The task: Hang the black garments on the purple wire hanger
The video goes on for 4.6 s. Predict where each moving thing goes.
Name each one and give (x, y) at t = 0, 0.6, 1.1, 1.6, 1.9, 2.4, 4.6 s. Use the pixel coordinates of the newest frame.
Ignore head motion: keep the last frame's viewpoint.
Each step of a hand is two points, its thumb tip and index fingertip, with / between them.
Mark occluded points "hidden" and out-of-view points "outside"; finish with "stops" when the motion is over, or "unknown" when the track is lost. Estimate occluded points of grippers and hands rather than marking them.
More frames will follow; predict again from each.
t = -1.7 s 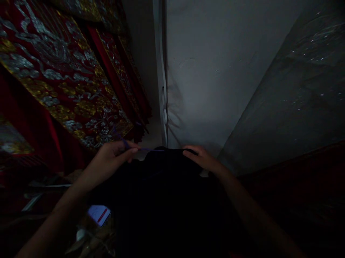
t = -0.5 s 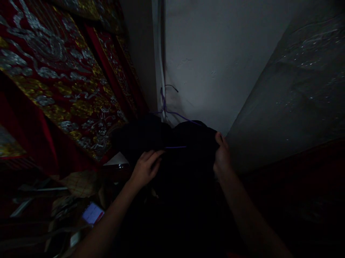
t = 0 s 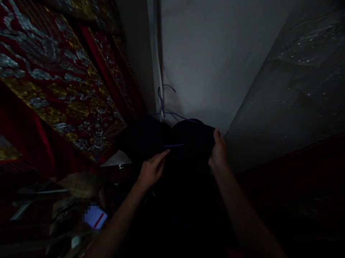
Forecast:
black garment: (172, 165) (171, 162) (169, 162) (167, 163) (167, 163) (166, 164) (165, 166)
left hand: (163, 161)/(167, 149) (170, 179)/(170, 176) (167, 187)/(165, 179) (171, 186)/(171, 184) (170, 187)/(173, 188) (171, 189)/(174, 192) (140, 165)/(142, 166)
right hand: (215, 129)/(210, 127) (197, 157)/(199, 155) (164, 182)/(167, 184) (172, 178)/(175, 184) (173, 179)/(177, 187) (174, 181)/(176, 186) (175, 173)/(173, 177)

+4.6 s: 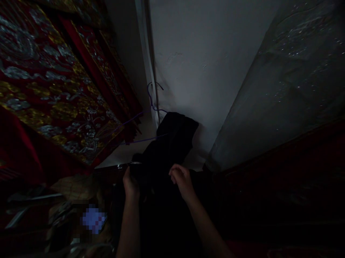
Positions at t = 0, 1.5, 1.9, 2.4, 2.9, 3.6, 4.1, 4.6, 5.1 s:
black garment: (162, 165) (158, 165) (164, 172) (173, 159) (170, 161) (163, 186) (166, 186) (170, 149) (168, 158)
purple wire hanger: (154, 118) (154, 118) (154, 118) (154, 118) (146, 128) (138, 139) (147, 146) (152, 130) (158, 112)
left hand: (136, 165)/(139, 166) (121, 153)/(128, 144) (127, 142)/(139, 130) (122, 127)/(124, 123) (129, 133)/(126, 129) (138, 136)/(140, 142) (156, 148)/(153, 142) (129, 153)/(129, 151) (141, 166)/(139, 164)
right hand: (172, 172)/(171, 175) (179, 138)/(184, 144) (185, 138)/(182, 131) (201, 116)/(200, 120) unknown

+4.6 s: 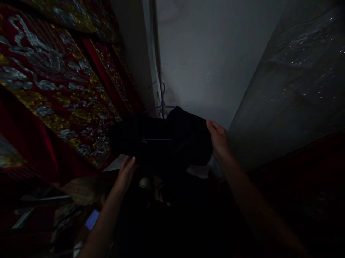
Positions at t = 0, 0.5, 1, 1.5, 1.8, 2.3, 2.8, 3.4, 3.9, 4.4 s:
black garment: (175, 154) (173, 163) (162, 160) (163, 161) (162, 161) (161, 162) (164, 162) (165, 167) (169, 171) (160, 166)
purple wire hanger: (160, 134) (165, 118) stops
left hand: (135, 157)/(135, 154) (146, 170)/(144, 167) (152, 178)/(148, 173) (149, 176)/(147, 172) (154, 176)/(151, 174) (157, 185)/(142, 179) (174, 191)/(172, 189) (164, 180)/(162, 175) (164, 143)/(166, 142) unknown

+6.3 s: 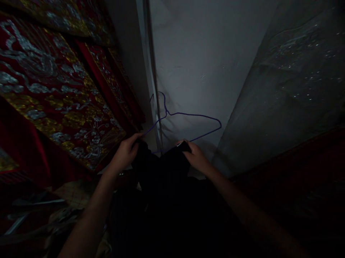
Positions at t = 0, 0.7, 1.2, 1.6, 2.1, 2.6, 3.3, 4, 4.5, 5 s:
black garment: (164, 181) (169, 166) (174, 164) (181, 161) (180, 157) (151, 201) (159, 156) (169, 165) (165, 162) (163, 162)
purple wire hanger: (171, 125) (171, 125) (168, 120) (165, 116) (179, 102) (135, 172) (153, 109) (156, 120) stops
left hand: (140, 144)/(146, 136) (125, 135)/(129, 131) (138, 128)/(137, 123) (143, 125)/(147, 120) (137, 126)/(137, 119) (146, 173)/(153, 173) (129, 146)/(132, 140) (163, 176)/(160, 182) (161, 185)/(152, 173) (164, 187)/(163, 182)
right hand: (185, 150)/(180, 145) (201, 135)/(200, 135) unknown

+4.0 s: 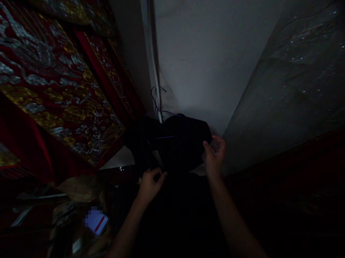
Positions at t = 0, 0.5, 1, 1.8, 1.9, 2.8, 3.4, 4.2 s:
black garment: (171, 161) (167, 158) (165, 158) (167, 164) (167, 165) (159, 161) (172, 198) (167, 177)
left hand: (165, 172)/(162, 178) (163, 181)/(153, 170) (166, 183)/(165, 179) (163, 163)/(163, 157) (158, 153)/(157, 143) unknown
right hand: (205, 142)/(211, 138) (163, 176)/(167, 182) (165, 178)/(169, 185) (163, 136)/(163, 145) (162, 137)/(163, 146) (163, 168)/(165, 177) (166, 176)/(165, 168) (172, 130)/(169, 130)

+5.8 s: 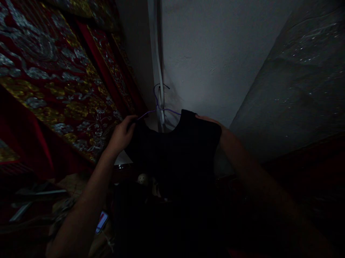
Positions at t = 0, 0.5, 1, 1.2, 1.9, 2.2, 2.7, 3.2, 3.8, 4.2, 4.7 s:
black garment: (178, 161) (178, 162) (180, 156) (176, 178) (168, 192) (187, 162) (179, 170) (187, 152) (182, 164) (176, 165) (172, 158)
purple wire hanger: (161, 116) (161, 116) (152, 110) (137, 128) (144, 154) (190, 102) (158, 130) (162, 125) (168, 118) (167, 117) (169, 116)
left hand: (135, 124)/(138, 117) (137, 122)/(138, 122) (136, 121)/(140, 117) (134, 127)/(138, 129) (166, 140)/(167, 137) (130, 142)/(143, 142) (146, 157)/(140, 153) (141, 153)/(134, 147) (156, 150)/(149, 145) (126, 144)/(120, 139) (110, 125)/(110, 121)

